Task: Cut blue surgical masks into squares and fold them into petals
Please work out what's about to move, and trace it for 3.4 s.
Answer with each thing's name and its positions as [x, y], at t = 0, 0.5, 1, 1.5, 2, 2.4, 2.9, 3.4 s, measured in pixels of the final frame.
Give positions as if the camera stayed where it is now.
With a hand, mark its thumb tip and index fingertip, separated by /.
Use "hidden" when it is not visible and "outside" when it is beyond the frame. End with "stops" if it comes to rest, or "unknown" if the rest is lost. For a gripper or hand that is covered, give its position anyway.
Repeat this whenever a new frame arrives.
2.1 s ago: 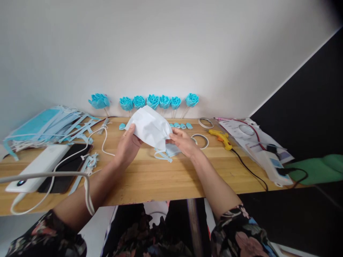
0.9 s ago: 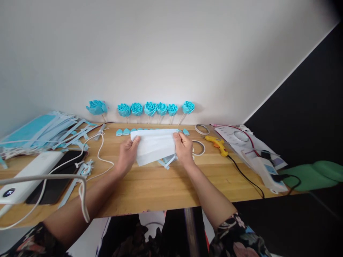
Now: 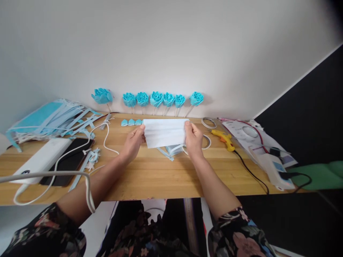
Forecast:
surgical mask (white and blue): [165, 133] [164, 129] [165, 143] [164, 150] [162, 153] [161, 152] [157, 148] [157, 146]
left hand: [146, 124]/[152, 128] [155, 134]/[153, 125] [155, 141]/[160, 131] [157, 138]/[156, 121] [159, 139]/[156, 122] [159, 137]/[158, 140] [155, 133]/[152, 137] [155, 132]/[155, 135]
right hand: [188, 121]/[189, 134] [185, 122]/[183, 130] [171, 140]/[166, 142] [162, 144]/[161, 146] [157, 148]/[157, 146] [157, 146]/[159, 149] [157, 143]/[163, 150] [158, 142]/[164, 150]

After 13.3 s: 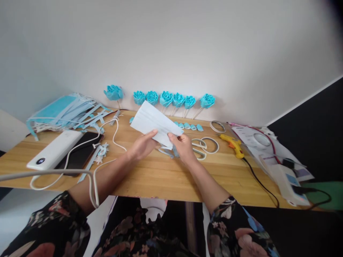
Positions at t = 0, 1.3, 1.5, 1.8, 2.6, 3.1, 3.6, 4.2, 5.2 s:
surgical mask (white and blue): [156, 124] [165, 152] [164, 151] [170, 139] [167, 139] [157, 122] [164, 128] [169, 125] [146, 122]
left hand: [159, 128]/[162, 123] [161, 135]/[161, 138] [162, 133]/[163, 136] [161, 129]/[161, 137] [164, 135]/[160, 137] [153, 122]/[151, 117] [152, 121]/[152, 123] [149, 118]/[148, 114] [153, 124]/[152, 118]
right hand: [168, 133]/[167, 137] [181, 128]/[172, 133] [165, 137]/[170, 144] [178, 128]/[177, 134] [180, 127]/[179, 134] [172, 132]/[169, 137] [181, 127]/[179, 128] [189, 124]/[190, 136] [158, 144]/[158, 143]

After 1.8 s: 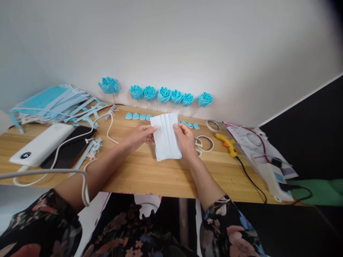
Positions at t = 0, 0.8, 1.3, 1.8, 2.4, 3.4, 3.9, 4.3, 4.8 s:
surgical mask (white and blue): [167, 136] [164, 136] [154, 118] [161, 124] [166, 122] [143, 117] [146, 119] [143, 124] [139, 119]
white-handled scissors: [198, 146] [198, 146] [198, 146] [198, 146] [198, 146] [198, 146] [198, 146] [198, 146] [185, 143]
left hand: [158, 126]/[158, 134] [161, 132]/[157, 134] [150, 118]/[148, 113] [149, 117]/[149, 119] [146, 114]/[145, 109] [151, 119]/[150, 114] [153, 122]/[153, 116] [155, 129]/[152, 122] [153, 126]/[147, 126]
right hand: [175, 125]/[174, 132] [178, 124]/[176, 131] [169, 129]/[165, 134] [178, 124]/[176, 126] [186, 122]/[186, 133] [155, 141]/[155, 140] [174, 126]/[161, 130] [164, 133]/[163, 138] [194, 149]/[186, 138]

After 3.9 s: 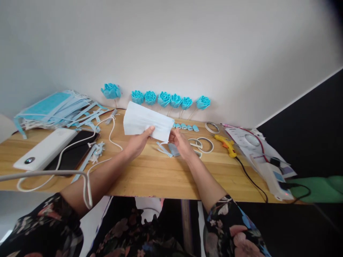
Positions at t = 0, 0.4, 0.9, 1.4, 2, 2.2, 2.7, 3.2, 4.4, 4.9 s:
surgical mask (white and blue): [148, 122] [145, 127] [141, 122] [139, 121] [136, 119] [136, 119] [136, 121] [138, 121] stops
white-handled scissors: [193, 146] [193, 146] [185, 144] [198, 156] [166, 142] stops
left hand: [155, 125]/[154, 119] [157, 132]/[153, 125] [155, 128]/[149, 128] unknown
right hand: [175, 128]/[163, 133] [165, 135]/[164, 140] [194, 150]/[187, 140] [196, 154]/[186, 149] [159, 142]/[156, 137] [160, 141]/[156, 136] [161, 142]/[157, 137] stops

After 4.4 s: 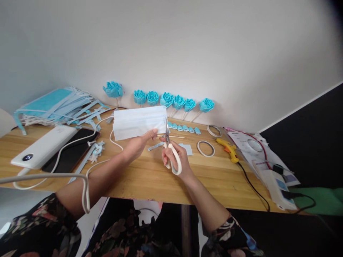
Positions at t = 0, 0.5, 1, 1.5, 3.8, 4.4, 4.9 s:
surgical mask (white and blue): [140, 122] [140, 121] [143, 124] [144, 125] [145, 125] [149, 129] [151, 126]
white-handled scissors: [170, 146] [169, 144] [172, 145] [173, 145] [174, 146] [182, 144] [181, 145]
left hand: [157, 129]/[151, 139] [157, 128]/[152, 137] [159, 132]/[154, 141] [161, 133]/[155, 141] [156, 130]/[158, 124] [159, 135]/[159, 132] [156, 126]/[154, 118]
right hand: [163, 147]/[158, 138] [162, 147]/[159, 140] [167, 147]/[161, 142] [167, 146]/[162, 144] [169, 144]/[167, 147] [170, 142]/[169, 146] [170, 141]/[169, 147]

